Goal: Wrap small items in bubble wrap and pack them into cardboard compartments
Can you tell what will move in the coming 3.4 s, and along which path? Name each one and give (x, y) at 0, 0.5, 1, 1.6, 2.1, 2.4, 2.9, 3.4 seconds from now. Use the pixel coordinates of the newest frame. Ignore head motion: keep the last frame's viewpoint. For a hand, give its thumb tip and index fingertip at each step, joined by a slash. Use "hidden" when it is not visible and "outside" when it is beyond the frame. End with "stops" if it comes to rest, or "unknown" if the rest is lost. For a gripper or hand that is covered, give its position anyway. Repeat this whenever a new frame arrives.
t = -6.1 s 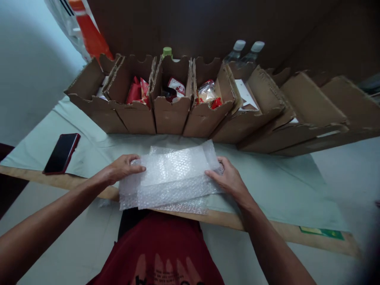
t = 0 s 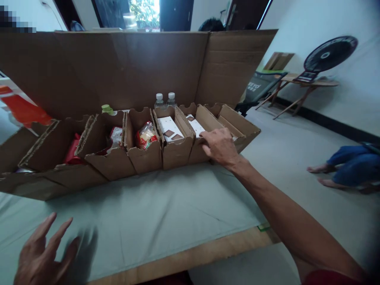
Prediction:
cardboard bin with red snack packets: (236, 131) (235, 136) (231, 136) (243, 185) (235, 182) (189, 178) (180, 172) (169, 174)
right hand: (202, 144)/(200, 138) (247, 144)/(253, 135) (248, 128)/(247, 136) (311, 242)/(275, 229) (261, 170)/(245, 168) (219, 196)/(212, 184) (203, 186)/(199, 181) (212, 160)/(217, 150)

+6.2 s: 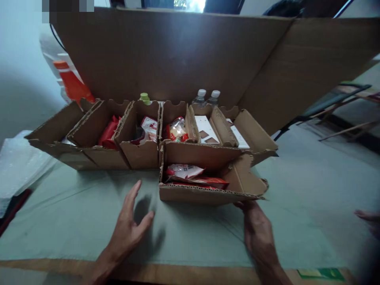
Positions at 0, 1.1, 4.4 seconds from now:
cardboard bin with red snack packets: (208, 177) (217, 183) (185, 176)
left hand: (147, 208)/(138, 183) (169, 208)/(162, 186) (14, 187)/(24, 184)
right hand: (247, 203)/(238, 192) (233, 215)/(235, 201) unknown

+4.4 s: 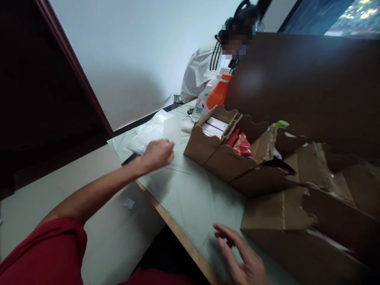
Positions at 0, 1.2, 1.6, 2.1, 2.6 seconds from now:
small bubble wrap pouch: (172, 130) (208, 211) (211, 205) (209, 217) (216, 228)
left hand: (170, 152)/(170, 151) (192, 225)/(198, 211) (188, 228)/(196, 207) (195, 226)/(203, 217) unknown

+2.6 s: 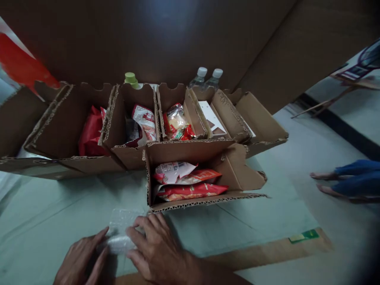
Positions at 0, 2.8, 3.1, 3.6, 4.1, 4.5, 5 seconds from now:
cardboard bin with red snack packets: (199, 178) (268, 228) (329, 240) (322, 185) (285, 138) (320, 132) (320, 132)
cardboard bin with white box: (258, 123) (258, 123) (258, 123) (258, 123) (258, 123) (256, 131) (314, 217)
small bubble wrap pouch: (124, 230) (267, 215) (335, 244) hidden hidden hidden hidden
right hand: (123, 262)/(126, 241) (264, 254)/(261, 244) (318, 280)/(325, 253) (300, 211)/(340, 201) (257, 157)/(299, 147) (267, 160)/(277, 139) (361, 280)/(357, 265)

